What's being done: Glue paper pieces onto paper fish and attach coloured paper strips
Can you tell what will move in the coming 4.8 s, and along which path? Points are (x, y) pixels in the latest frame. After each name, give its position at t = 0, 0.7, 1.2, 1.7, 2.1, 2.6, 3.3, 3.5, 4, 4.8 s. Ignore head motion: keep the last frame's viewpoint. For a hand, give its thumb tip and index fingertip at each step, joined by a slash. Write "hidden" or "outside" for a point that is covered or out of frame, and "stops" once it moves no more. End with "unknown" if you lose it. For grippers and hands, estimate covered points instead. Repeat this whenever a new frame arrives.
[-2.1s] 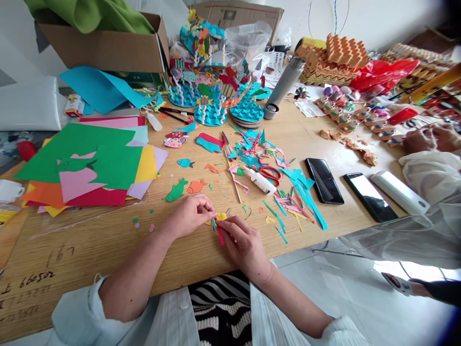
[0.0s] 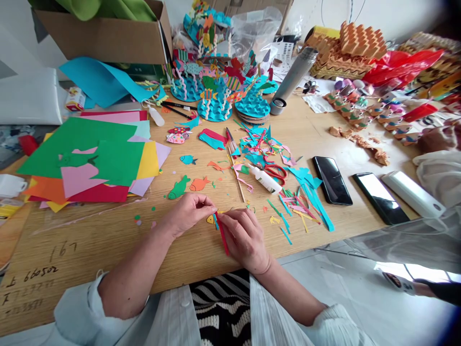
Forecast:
yellow paper fish: (215, 218) (216, 216) (216, 215) (216, 216) (216, 215) (220, 218) (223, 221) (225, 220) (228, 217) (225, 203)
red paper strip: (223, 236) (225, 237) (224, 237) (224, 237) (226, 237) (246, 232) (256, 229) (255, 214) (253, 208) (238, 190)
left hand: (220, 209)/(214, 215) (215, 207)/(214, 210) (210, 211)/(214, 212) (209, 211)/(213, 213) (209, 211)/(212, 213) (206, 220)/(208, 217) (206, 222)/(211, 223) (214, 223)/(213, 221) (224, 222)/(214, 216) (221, 196)/(217, 197)
right hand: (225, 225)/(214, 215) (225, 227)/(214, 222) (223, 226)/(213, 221) (223, 226)/(213, 221) (225, 223)/(216, 220) (246, 216)/(242, 217) (255, 218)/(254, 218) (259, 216)/(258, 213) (250, 208)/(246, 206) (238, 193)/(236, 192)

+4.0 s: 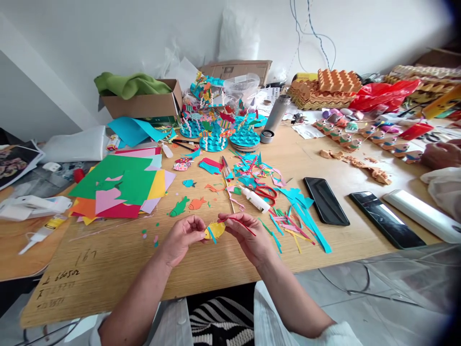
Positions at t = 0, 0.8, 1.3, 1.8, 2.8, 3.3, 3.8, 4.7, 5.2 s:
yellow paper fish: (215, 230) (212, 218) (187, 189) (184, 193) (195, 198) (190, 194) (192, 195) (194, 198) (195, 198)
red paper strip: (243, 226) (226, 208) (216, 175) (206, 201) (208, 198) (209, 197) (232, 212) (261, 234) (261, 234)
left hand: (210, 234)/(204, 229) (210, 212)/(209, 213) (182, 189)/(181, 188) (178, 192)/(178, 190) (189, 195)/(188, 193) (186, 193)/(184, 193) (189, 194)/(185, 192) (190, 196)/(186, 194) (190, 198)/(187, 195)
right hand: (228, 220)/(229, 220) (220, 209)/(221, 209) (219, 177)/(219, 177) (203, 194)/(193, 190) (196, 196)/(204, 200) (205, 187)/(208, 192) (233, 215)/(235, 221) (312, 231)/(311, 234) (308, 228)/(308, 231)

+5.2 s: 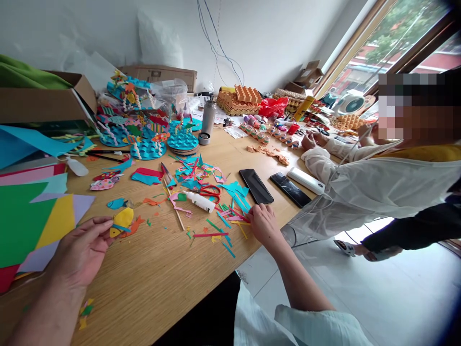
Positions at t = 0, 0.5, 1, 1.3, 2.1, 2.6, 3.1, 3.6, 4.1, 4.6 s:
yellow paper fish: (122, 221) (124, 220) (122, 223) (106, 224) (119, 220) (116, 218) (109, 215) stops
orange paper strip: hidden hidden hidden hidden (128, 198) (132, 198) (111, 215) stops
left hand: (114, 223)/(109, 220) (114, 223)/(110, 219) (116, 221)/(116, 221) (104, 218)/(106, 220) (112, 218)/(120, 219) (113, 219)/(119, 218) (103, 217)/(108, 215) stops
right hand: (249, 213)/(249, 216) (265, 211)/(260, 213) (166, 207)/(165, 202) (106, 219)/(114, 221) (126, 205)/(133, 206) (131, 202)/(136, 203) (114, 219)/(124, 210) (114, 221)/(127, 213) stops

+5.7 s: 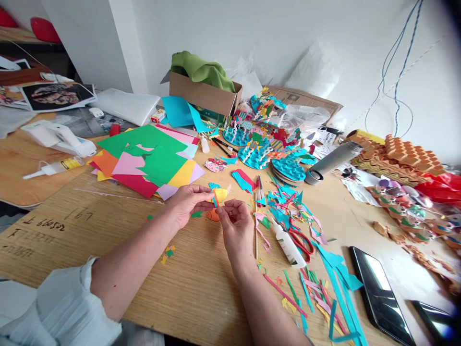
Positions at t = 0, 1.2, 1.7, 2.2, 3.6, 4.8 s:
orange paper strip: (218, 199) (217, 200) (219, 203) hidden hidden (220, 213)
left hand: (219, 195)/(213, 194) (218, 196)/(212, 194) (221, 200)/(216, 197) (222, 202)/(219, 201) (221, 205)/(218, 204) (221, 203)/(214, 200)
right hand: (218, 206)/(225, 205) (221, 203)/(223, 205) (220, 202)/(216, 210) (215, 206)/(218, 215) (215, 207)/(217, 215) (339, 206)/(325, 200)

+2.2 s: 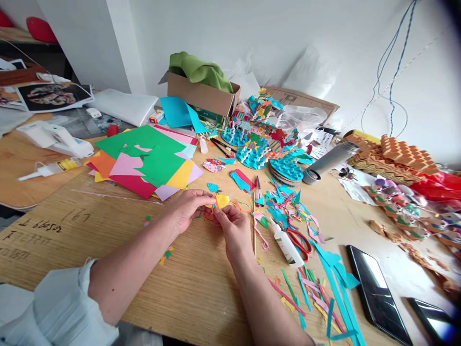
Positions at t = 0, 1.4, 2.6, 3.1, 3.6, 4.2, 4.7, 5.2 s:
yellow paper fish: (221, 201) (220, 200) (220, 203) (221, 204) (227, 208) stops
orange paper strip: hidden hidden (218, 214) (219, 214) (225, 219) stops
short blue paper strip: (302, 320) (302, 320) (302, 320) (302, 320) (302, 320) (302, 320) (302, 320) (295, 335)
left hand: (220, 202)/(217, 201) (219, 205)/(217, 204) (219, 203)/(212, 200) (219, 207)/(216, 200) (223, 210)/(221, 204) (227, 215)/(223, 207) stops
right hand: (214, 207)/(216, 215) (213, 208)/(215, 215) (334, 205)/(321, 199) unknown

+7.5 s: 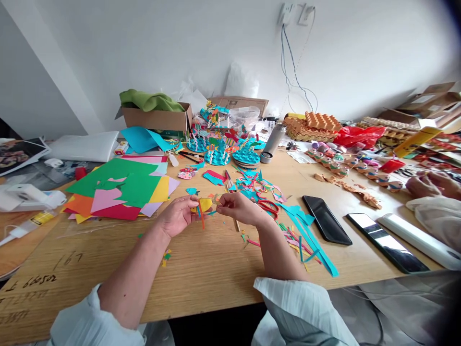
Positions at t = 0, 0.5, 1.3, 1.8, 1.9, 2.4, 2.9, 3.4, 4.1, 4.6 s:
yellow paper fish: (205, 205) (206, 204) (201, 197) (197, 195) (197, 196) (203, 199) (208, 200) (205, 201) (209, 204) (213, 208)
orange paper strip: (202, 217) (203, 216) (200, 208) (198, 205) (198, 205) (205, 210) (208, 213) (207, 212) (209, 214) (212, 218)
short blue paper strip: (213, 212) (212, 208) (211, 199) (218, 201) (216, 201) (222, 200) (229, 198) (236, 197) (245, 245) (273, 260)
left hand: (199, 205)/(198, 200) (199, 204)/(200, 200) (195, 200)/(198, 194) (192, 198)/(193, 194) (193, 197)/(192, 195) (202, 199)/(199, 200) (207, 201)/(202, 200) (205, 203)/(200, 200) (209, 205)/(204, 202) (213, 209)/(207, 206)
right hand: (217, 211)/(221, 213) (215, 206)/(220, 207) (208, 201)/(211, 202) (216, 200)/(219, 201) (214, 200)/(218, 202) (204, 203)/(208, 207) (204, 203)/(212, 205) (240, 202)/(240, 202) (248, 253)/(246, 249) (278, 267)/(273, 266)

